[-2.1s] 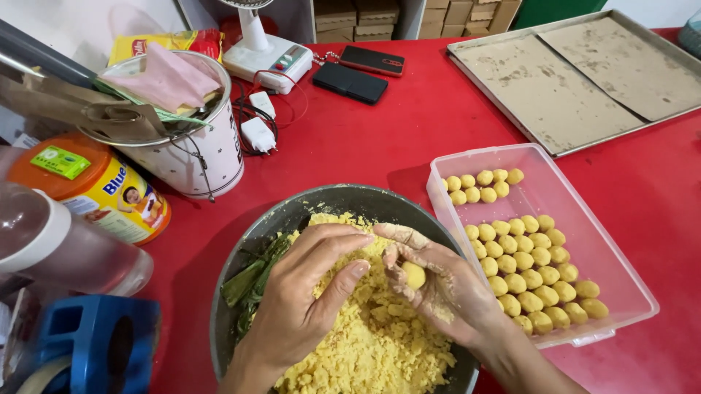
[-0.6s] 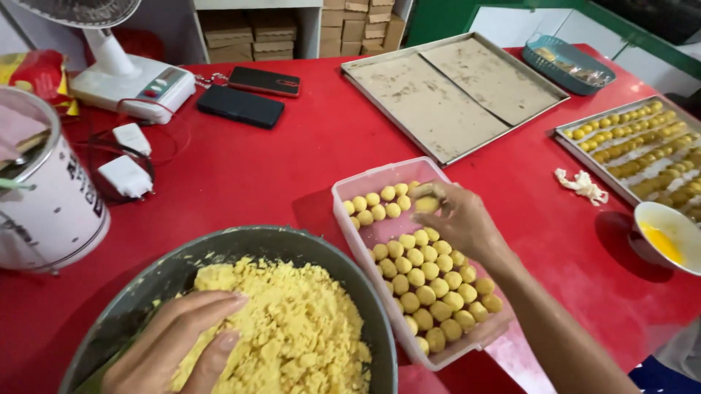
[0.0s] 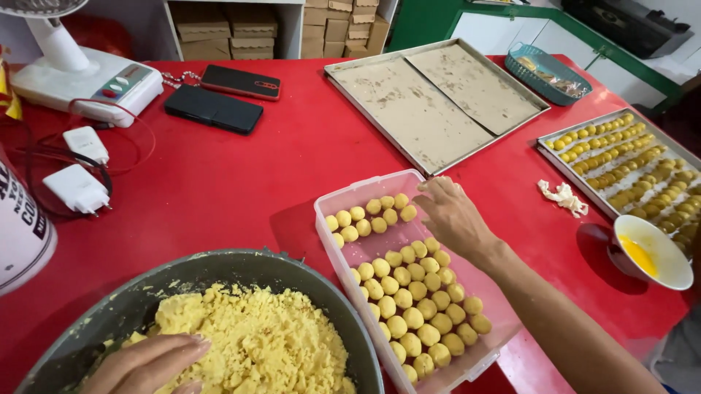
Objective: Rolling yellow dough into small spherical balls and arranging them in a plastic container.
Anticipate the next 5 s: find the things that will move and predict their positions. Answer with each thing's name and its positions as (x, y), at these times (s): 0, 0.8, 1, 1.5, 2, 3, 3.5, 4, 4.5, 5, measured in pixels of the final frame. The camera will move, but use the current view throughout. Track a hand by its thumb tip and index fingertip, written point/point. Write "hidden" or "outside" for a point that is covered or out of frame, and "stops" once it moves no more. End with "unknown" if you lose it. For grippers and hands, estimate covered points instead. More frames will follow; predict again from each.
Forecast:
yellow dough ball: (409, 212) (409, 212) (409, 212) (398, 206) (368, 238) outside outside outside outside outside
left hand: (198, 389)/(203, 337) (205, 388)/(208, 336) (205, 384)/(208, 336) (206, 373)/(211, 336) (219, 369)/(227, 347) outside/(224, 358) outside/(228, 367) outside/(234, 379) outside/(227, 374) outside/(234, 381)
right hand: (420, 217)/(415, 200) (404, 222)/(409, 206) (405, 217)/(404, 197) (403, 205)/(405, 210) (402, 207)/(409, 209) outside/(239, 373) (250, 390)/(236, 374) (247, 383)/(249, 379) (254, 363)/(245, 367) (261, 332)/outside

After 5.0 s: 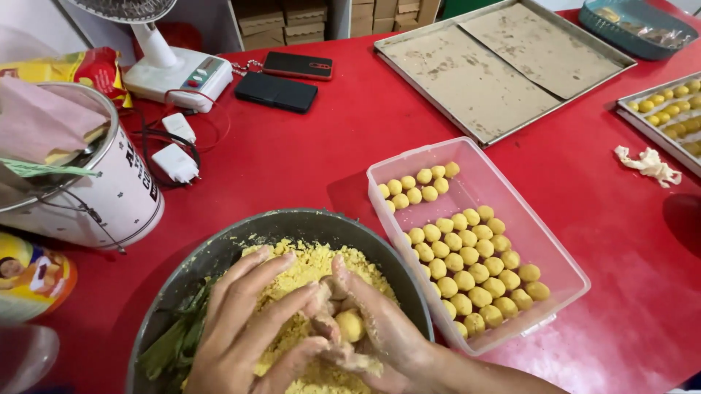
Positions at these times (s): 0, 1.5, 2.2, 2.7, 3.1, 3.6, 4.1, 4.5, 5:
yellow dough ball: (349, 325) (342, 309) (331, 301) (341, 308) (344, 311) (339, 309) (333, 301) (396, 245) (453, 194)
left hand: (315, 339)/(312, 289) (220, 322)/(250, 287) (217, 318)/(247, 283) (216, 317)/(245, 281) (213, 317)/(244, 281) (217, 312)/(246, 281) (211, 315)/(243, 280) (213, 315)/(241, 279) (213, 306)/(239, 270)
right hand: (331, 258)/(314, 313) (313, 316)/(317, 329) (341, 244)/(320, 297) (327, 262)/(291, 259) (321, 283)/(293, 266) (328, 261)/(293, 272) (332, 258)/(296, 256) (320, 298)/(294, 271) (440, 210)/(433, 196)

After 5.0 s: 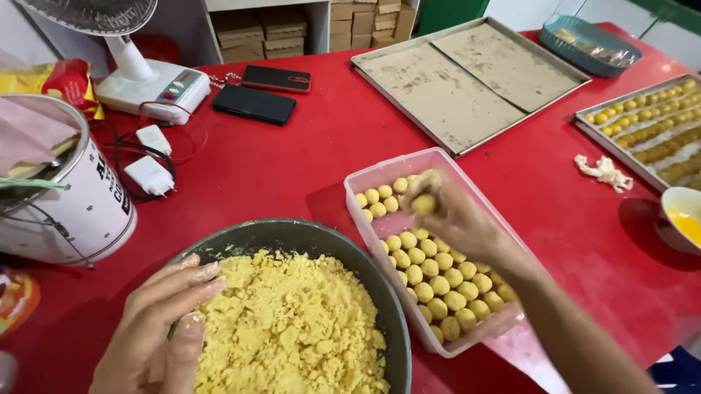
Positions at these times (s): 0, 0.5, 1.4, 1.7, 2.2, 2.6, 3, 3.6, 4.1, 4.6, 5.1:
yellow dough ball: hidden hidden hidden hidden hidden (311, 307) (315, 325) (307, 312) (317, 308) (316, 304) (317, 297)
left hand: (187, 320)/(215, 283) (198, 315)/(226, 282) (202, 323)/(231, 288) (192, 325)/(223, 290) (198, 320)/(229, 288) (191, 324)/(227, 292) (198, 320)/(231, 292) (183, 329)/(221, 297) (195, 322)/(233, 289) stops
right hand: (415, 219)/(408, 206) (429, 193)/(436, 189) (314, 363)/(276, 331) (328, 343)/(294, 334) (342, 326)/(326, 339) (319, 308)/(296, 297) (309, 342)/(298, 332) (305, 335)/(286, 327) (308, 329)/(290, 323) (313, 314)/(294, 295) (309, 313)/(288, 304)

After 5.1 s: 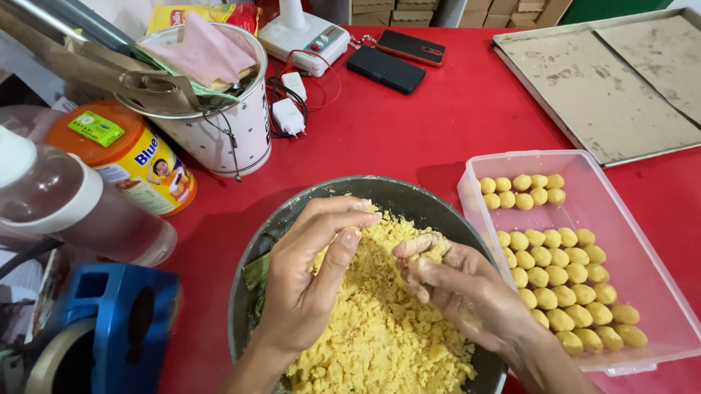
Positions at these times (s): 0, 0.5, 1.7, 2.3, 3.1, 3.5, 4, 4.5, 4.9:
yellow dough ball: (427, 257) (411, 262) hidden hidden (423, 276) (429, 270) (429, 271) (432, 278) (434, 283)
left hand: (350, 232)/(377, 223) (348, 235)/(378, 224) (358, 237)/(383, 227) stops
right hand: (418, 269)/(396, 256) (434, 239)/(390, 239) (436, 243)/(450, 297) (406, 311)/(394, 312) (407, 285)/(400, 278) (412, 287)/(405, 271) (431, 277)/(417, 285) (422, 322)/(409, 322) (410, 286)/(406, 284)

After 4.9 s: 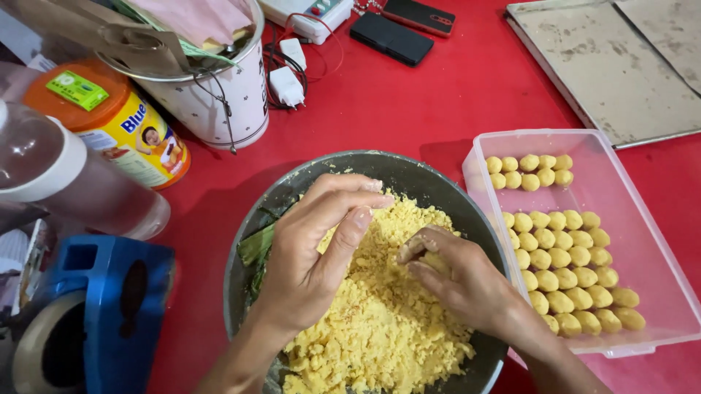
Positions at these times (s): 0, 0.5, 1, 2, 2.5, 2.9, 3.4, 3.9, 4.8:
yellow dough ball: (434, 263) (435, 252) (412, 264) (457, 274) (452, 266) (439, 266) (464, 279) (448, 262) (457, 268)
left hand: (362, 213)/(388, 201) (361, 216)/(388, 206) (359, 220)/(386, 208) (362, 222)/(391, 210) (366, 223)/(392, 211) (366, 221)/(392, 212) (367, 223)/(393, 212) (370, 225)/(395, 212) (372, 227)/(397, 215)
right hand: (409, 265)/(405, 264) (414, 264)/(406, 253) (430, 246)/(393, 235) (448, 226)/(445, 268) (432, 240)/(421, 244) (412, 259)/(387, 247) (457, 217)/(464, 287) (453, 218)/(406, 248) (464, 219)/(441, 248)

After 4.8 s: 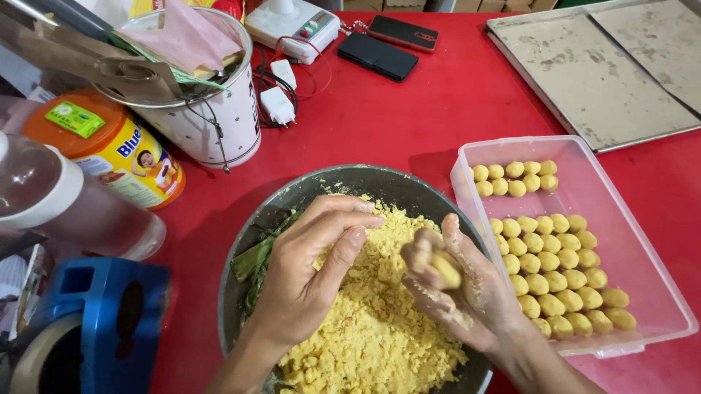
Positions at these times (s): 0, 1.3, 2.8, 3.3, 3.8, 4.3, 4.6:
yellow dough ball: (444, 270) (402, 251) (410, 257) (439, 269) (438, 272) (427, 266) hidden
left hand: (357, 232)/(381, 221) (399, 267)/(407, 233) (407, 279)/(416, 237) (428, 292)/(426, 255) (411, 279)/(418, 254) (402, 277)/(412, 247) (395, 275)/(408, 246)
right hand: (448, 223)/(427, 252) (415, 251)/(394, 233) (433, 228)/(419, 224) (446, 223)/(429, 261) (419, 228)/(418, 271) (439, 214)/(386, 224) (450, 209)/(459, 290)

